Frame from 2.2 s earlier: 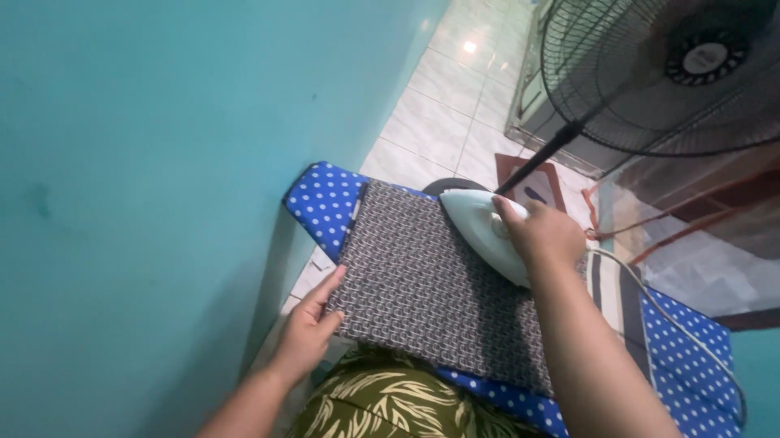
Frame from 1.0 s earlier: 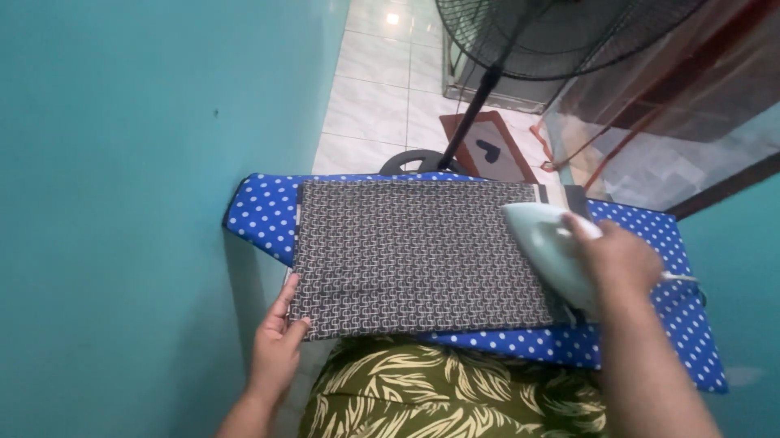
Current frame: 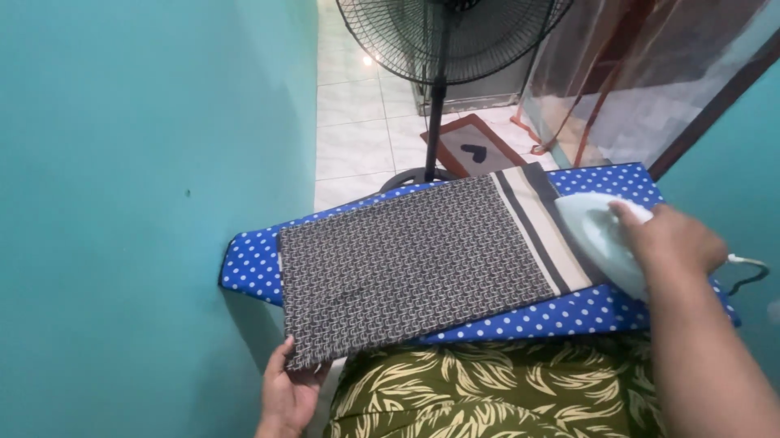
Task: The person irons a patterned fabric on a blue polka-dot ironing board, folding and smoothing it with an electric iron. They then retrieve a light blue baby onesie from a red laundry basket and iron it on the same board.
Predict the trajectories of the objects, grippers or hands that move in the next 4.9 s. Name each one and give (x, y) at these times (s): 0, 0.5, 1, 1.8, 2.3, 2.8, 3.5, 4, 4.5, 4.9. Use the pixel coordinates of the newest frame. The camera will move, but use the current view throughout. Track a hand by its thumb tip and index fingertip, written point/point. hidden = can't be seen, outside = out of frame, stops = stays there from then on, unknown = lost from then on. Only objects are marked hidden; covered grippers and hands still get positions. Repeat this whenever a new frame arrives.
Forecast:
pale blue electric iron: (612, 238) (676, 271) (676, 271) (659, 264) (607, 251) (402, 285) (482, 274) (487, 244) (657, 258) (702, 270)
dark patterned fabric with cream stripes: (433, 265) (415, 278) (393, 299) (514, 347) (517, 331) (515, 343) (515, 343) (515, 343) (524, 336) (590, 347)
left hand: (289, 343)/(300, 332) (277, 321)/(275, 310) (305, 319)/(294, 294) (375, 309)/(357, 271) (350, 316)/(329, 276) (304, 312)/(290, 299) (419, 313)/(410, 293) (444, 320)/(415, 279) (390, 322)/(358, 313) (496, 351)/(495, 330)
right hand: (613, 208)/(650, 221) (559, 296)/(588, 278) (542, 296)/(531, 279) (658, 281)/(716, 240) (625, 247)/(652, 236) (385, 287)/(413, 259) (465, 261)/(499, 249) (469, 227)/(501, 221) (652, 227)/(696, 229) (490, 403)/(484, 338)

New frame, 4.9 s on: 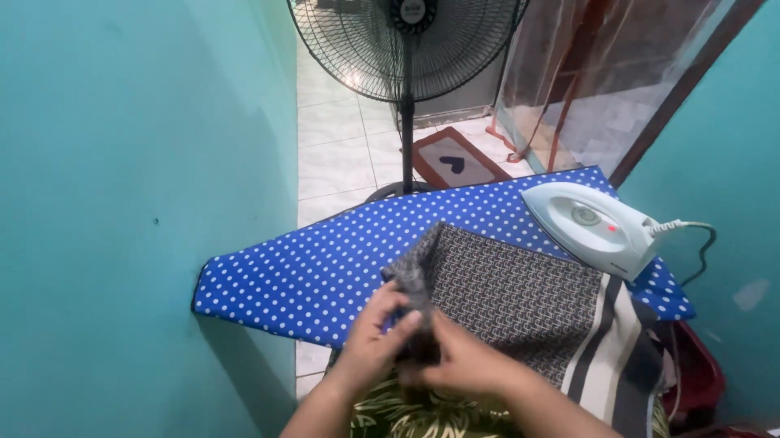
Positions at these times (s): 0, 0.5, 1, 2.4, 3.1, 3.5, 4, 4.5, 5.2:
pale blue electric iron: (591, 226) (591, 226) (591, 226) (591, 226) (570, 233) (489, 261) (439, 218) (413, 275) (390, 288)
dark patterned fabric with cream stripes: (524, 316) (515, 334) (526, 302) (437, 303) (428, 308) (433, 310) (433, 309) (442, 323) (442, 321)
left hand: (411, 316)/(414, 299) (442, 400)/(405, 285) (431, 382)/(436, 334) (353, 246)/(348, 250) (357, 331)/(360, 317) (361, 338)/(365, 328) (362, 343)/(363, 334) stops
right hand: (406, 364)/(408, 309) (508, 351)/(478, 344) (614, 296)/(570, 271) (475, 204)/(501, 186) (574, 220)/(622, 214) (506, 251)/(522, 240) (441, 198)/(470, 196) (422, 271)/(444, 249) (394, 282)/(422, 265)

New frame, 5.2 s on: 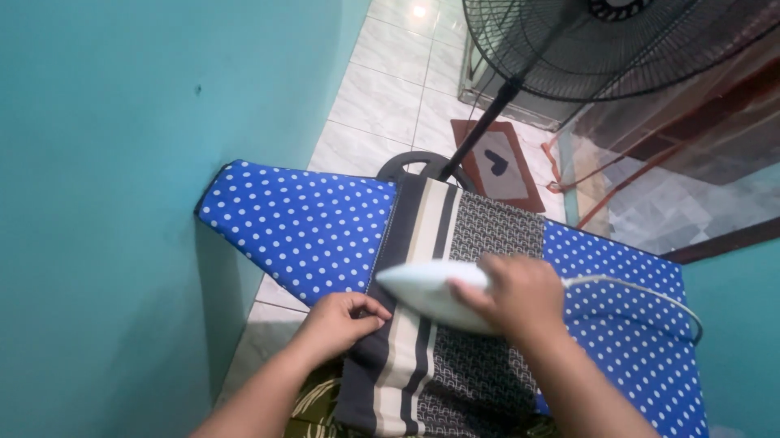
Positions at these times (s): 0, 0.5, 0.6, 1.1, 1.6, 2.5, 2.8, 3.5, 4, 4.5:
pale blue electric iron: (453, 294) (576, 267) (598, 272) (643, 298) (643, 298) (474, 263) (462, 239) (406, 283) (545, 287) (485, 339)
dark patterned fabric with cream stripes: (448, 322) (451, 309) (449, 307) (449, 299) (456, 302) (459, 317) (456, 312) (450, 294) (448, 292) (455, 288)
left hand: (379, 324)/(383, 317) (380, 320)/(385, 311) (381, 321)/(388, 308) (418, 256)/(423, 232) (426, 255)/(409, 210) (390, 365)/(378, 361) (386, 361)/(374, 334) (374, 366)/(362, 339) (372, 370)/(378, 331) (384, 303)/(372, 270)
right hand: (451, 282)/(484, 276) (585, 234)/(612, 243) (608, 238)/(639, 249) (519, 255)/(536, 260) (469, 274)/(490, 244) (477, 246)/(489, 242) (458, 215)/(487, 214) (401, 263)/(436, 260) (547, 256)/(573, 268) (481, 323)/(506, 305)

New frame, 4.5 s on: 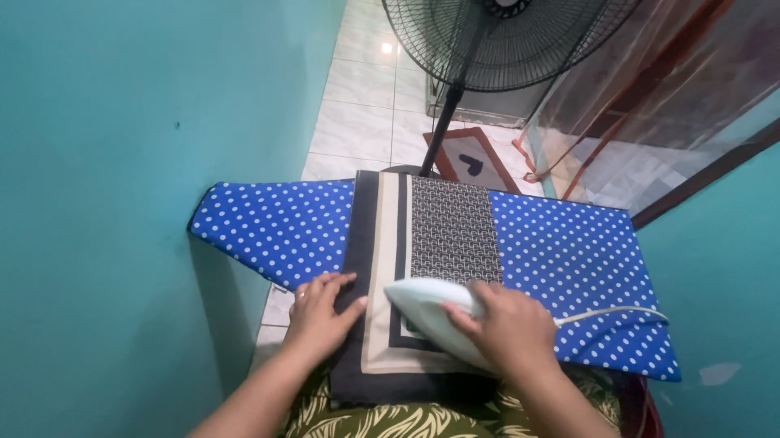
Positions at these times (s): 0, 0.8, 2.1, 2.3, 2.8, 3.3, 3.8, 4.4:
pale blue electric iron: (453, 320) (604, 253) (541, 238) (462, 227) (420, 284) (448, 292) (379, 310) (466, 309)
dark patterned fabric with cream stripes: (423, 280) (439, 273) (417, 268) (423, 275) (414, 258) (411, 259) (401, 252) (401, 252)
left hand: (364, 304)/(350, 275) (399, 217)/(391, 202) (355, 335)/(353, 328) (359, 335)/(355, 330) (353, 329)/(339, 322) (341, 314)/(327, 303) (302, 283)/(287, 266) (298, 283)/(287, 266)
right hand: (448, 307)/(471, 288) (471, 260)/(486, 235) (548, 225)/(577, 226) (460, 203)/(488, 203) (420, 276)/(449, 263) (453, 282)/(477, 270) (375, 312)/(403, 291) (476, 304)/(498, 283)

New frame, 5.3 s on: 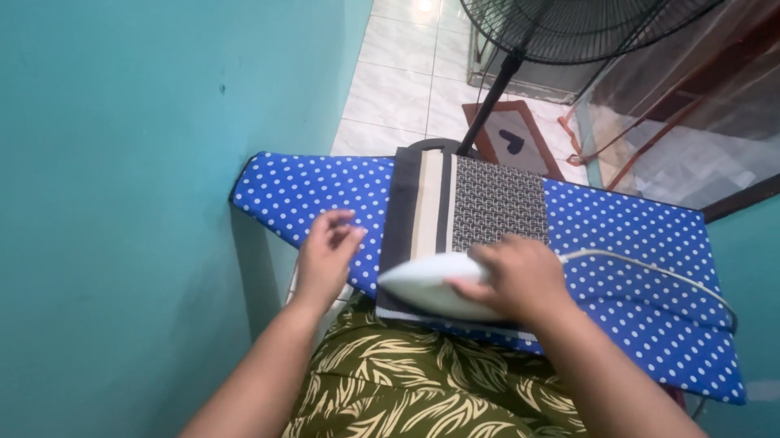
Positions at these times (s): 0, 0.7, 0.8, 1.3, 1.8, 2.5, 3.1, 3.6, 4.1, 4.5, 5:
pale blue electric iron: (451, 287) (671, 274) (692, 270) stops
dark patterned fabric with cream stripes: (463, 237) (463, 237) (463, 237) (499, 263) (485, 299) (562, 352) (515, 225) (482, 246) (501, 246) (511, 230) (506, 225)
left hand: (358, 234)/(352, 218) (418, 217)/(387, 196) (424, 222)/(402, 210) (407, 273)/(391, 247) (404, 283)/(397, 297) (435, 177)/(444, 173) (398, 244)/(389, 219) (384, 282)/(368, 287) (446, 232)/(425, 197) (439, 208)/(435, 178) (469, 236)/(458, 192)
right hand: (452, 282)/(473, 256) (656, 259)/(695, 259) (589, 262)/(609, 267) (551, 355)/(562, 322) (530, 312)/(553, 324) (717, 233)/(709, 212) (584, 293)/(584, 283) (556, 277)/(569, 267) (554, 220)/(580, 208) (559, 195)/(583, 174) (482, 225)/(500, 188)

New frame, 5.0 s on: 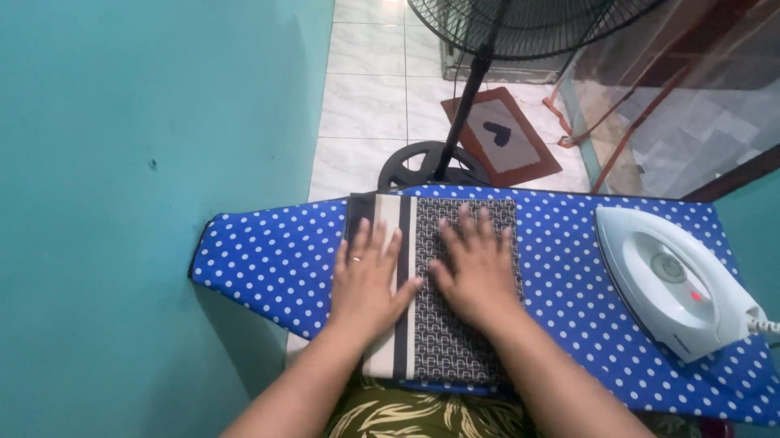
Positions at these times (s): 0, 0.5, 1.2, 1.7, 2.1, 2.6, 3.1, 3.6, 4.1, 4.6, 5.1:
dark patterned fabric with cream stripes: (430, 287) (430, 281) (413, 282) (424, 300) (441, 283) (428, 286) (436, 284) (554, 374) outside hidden hidden
left hand: (416, 280)/(395, 231) (402, 317)/(383, 265) (319, 354)/(334, 327) (339, 324)/(345, 312) (369, 283)/(367, 241) (401, 286)/(384, 240) (379, 284)/(324, 253) (524, 370)/(596, 318) unknown
right hand: (431, 262)/(443, 216) (461, 290)/(482, 240) (501, 382)/(491, 351) (531, 327)/(527, 331) (519, 271)/(537, 242) (459, 285)/(466, 244) (489, 281)/(507, 241) (591, 427)/(693, 320) outside unknown

